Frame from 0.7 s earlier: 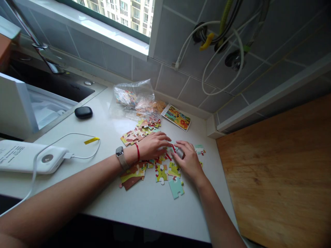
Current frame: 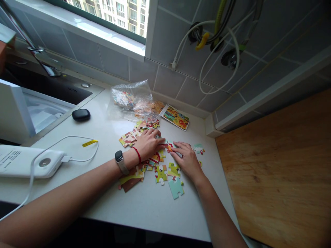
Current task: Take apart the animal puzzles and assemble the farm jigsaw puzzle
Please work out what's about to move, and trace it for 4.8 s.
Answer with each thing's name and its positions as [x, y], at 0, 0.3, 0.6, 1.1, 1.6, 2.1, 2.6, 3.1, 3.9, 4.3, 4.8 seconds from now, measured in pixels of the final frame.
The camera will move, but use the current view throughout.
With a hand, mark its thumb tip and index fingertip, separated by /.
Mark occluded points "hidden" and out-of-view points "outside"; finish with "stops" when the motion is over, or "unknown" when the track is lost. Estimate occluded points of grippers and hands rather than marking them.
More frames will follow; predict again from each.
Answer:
red barn roof puzzle piece: [170, 147] [170, 148] [170, 147] [170, 147] [172, 146] [171, 146] [172, 146] [177, 149] stops
left hand: [165, 146]/[164, 142] [166, 147]/[166, 141] [166, 147]/[166, 143] [164, 146]/[167, 145] [150, 135]/[160, 131] [147, 128]/[155, 120] [152, 137]/[162, 135] [156, 141]/[162, 139] [126, 149]/[128, 140] [132, 165]/[135, 151] [145, 185]/[152, 168]
right hand: [171, 152]/[169, 149] [174, 152]/[169, 148] [175, 152]/[169, 148] [176, 151]/[169, 147] [184, 144]/[179, 141] [173, 150]/[171, 145] [175, 150]/[171, 145] [175, 150]/[170, 146] [177, 148]/[172, 146] [173, 153]/[168, 151] [161, 160]/[158, 159]

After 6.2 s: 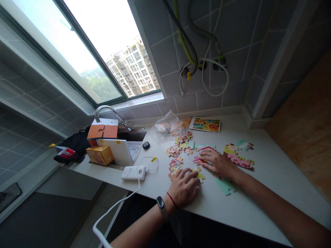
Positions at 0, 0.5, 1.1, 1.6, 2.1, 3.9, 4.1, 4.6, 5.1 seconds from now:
joined pink pig puzzle pieces: [239, 158] [239, 158] [239, 158] [239, 158] [239, 158] [239, 158] [239, 158] [239, 158] [230, 161]
left hand: [198, 189]/[201, 181] [192, 158]/[191, 156] [185, 163]/[194, 163] [195, 163]/[197, 156] [198, 152]/[205, 149] [192, 148]/[193, 148] [194, 153]/[198, 149] [198, 159]/[204, 154] [200, 154]/[205, 149]
right hand: [201, 163]/[197, 161] [202, 161]/[199, 161] [203, 158]/[200, 159] [202, 160]/[197, 159] [205, 157]/[203, 155] [218, 158]/[216, 154] [216, 159]/[213, 156] [248, 155]/[248, 150] [223, 168]/[216, 158]

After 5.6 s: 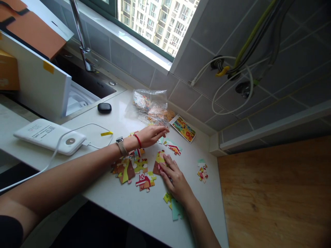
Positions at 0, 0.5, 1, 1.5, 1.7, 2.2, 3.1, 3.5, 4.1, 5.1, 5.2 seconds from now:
mint and green puzzle piece: [161, 141] [161, 141] [161, 141] [161, 141] [161, 141] [163, 147] [160, 144] [161, 146] [169, 150] [185, 158] [186, 158]
left hand: [165, 132]/[169, 133] [161, 136]/[163, 136] [156, 141]/[170, 139] [155, 142]/[162, 138] [158, 141]/[164, 141] [160, 147]/[167, 142] [159, 149]/[163, 138] [158, 147]/[167, 137] [167, 152]/[178, 146] [166, 162]/[173, 153] [167, 162]/[173, 153]
right hand: [161, 173]/[156, 163] [180, 155]/[176, 149] [176, 157]/[175, 150] [179, 156]/[183, 147] [179, 156]/[183, 147] [179, 156]/[181, 148] [181, 157]/[182, 149] [184, 156]/[184, 149] [176, 156]/[176, 146] [190, 160]/[189, 154] [189, 159]/[189, 154]

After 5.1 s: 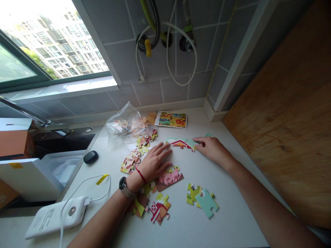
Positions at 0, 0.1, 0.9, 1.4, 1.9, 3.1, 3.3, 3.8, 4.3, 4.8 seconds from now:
mint and green puzzle piece: [192, 145] [192, 144] [190, 142] [191, 143] [188, 143] hidden hidden hidden hidden [184, 144]
green and orange puzzle piece: hidden hidden hidden hidden hidden [148, 139] [159, 145] [179, 153] [180, 163] [176, 162]
left hand: [171, 164]/[172, 151] [171, 164]/[173, 151] [171, 164]/[173, 152] [171, 163]/[172, 152] [166, 157]/[168, 152] [149, 146]/[144, 137] [159, 152]/[155, 142] [157, 146]/[161, 150] [157, 170]/[161, 158] [158, 164]/[165, 157]
right hand: [195, 145]/[191, 139] [192, 145]/[189, 139] [191, 145]/[186, 143] [191, 146]/[185, 145] [185, 144]/[181, 142] [182, 146]/[180, 146] [181, 147]/[179, 146] [175, 152]/[173, 149] [173, 156]/[173, 155] [169, 157]/[170, 153]

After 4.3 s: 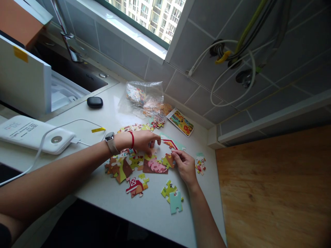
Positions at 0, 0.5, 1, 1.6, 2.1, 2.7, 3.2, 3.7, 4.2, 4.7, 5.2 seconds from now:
red barn door puzzle piece: [137, 186] [137, 186] [137, 186] [137, 186] [137, 186] [137, 186] [137, 186] [139, 190] [152, 197] [173, 164] [188, 155]
green and orange puzzle piece: [168, 161] [165, 158] [163, 157] [162, 157] [162, 154] [163, 154] [163, 154] [163, 154] [163, 154] hidden hidden
left hand: [150, 154]/[159, 147] [153, 150]/[162, 149] [156, 152]/[160, 148] [157, 151]/[161, 149] [161, 129]/[164, 130] [158, 136]/[160, 136] [130, 198]/[135, 181] [130, 196]/[136, 183] [148, 198]/[153, 190] [168, 166]/[175, 161] [173, 168]/[180, 156]
right hand: [173, 153]/[171, 151] [169, 151]/[169, 148] [168, 151]/[167, 149] [165, 157]/[164, 151] [156, 180]/[156, 155] [159, 178]/[159, 155] [168, 157]/[165, 154] [191, 151]/[184, 150] [197, 150]/[188, 148] [181, 160]/[173, 153] [193, 151]/[190, 150]

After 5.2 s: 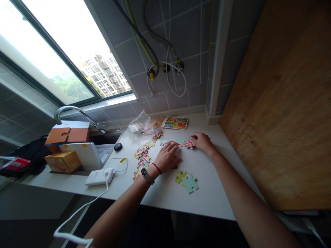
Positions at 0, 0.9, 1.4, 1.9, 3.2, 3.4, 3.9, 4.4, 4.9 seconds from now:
red barn door puzzle piece: [189, 144] [187, 150] [187, 150] [189, 151] [180, 148] stops
left hand: [180, 160]/[180, 148] [179, 155]/[181, 148] [180, 157]/[182, 150] [180, 157]/[181, 149] [176, 153]/[178, 147] [177, 153]/[180, 148] [178, 153]/[180, 149] [178, 154]/[180, 149] [165, 144]/[171, 139]
right hand: [191, 138]/[189, 139] [188, 144]/[190, 145] [190, 155]/[189, 148] [189, 156]/[190, 147] [179, 152]/[181, 146] [180, 152]/[181, 147] [179, 152]/[180, 149] [185, 149]/[184, 147] [184, 149]/[182, 147]

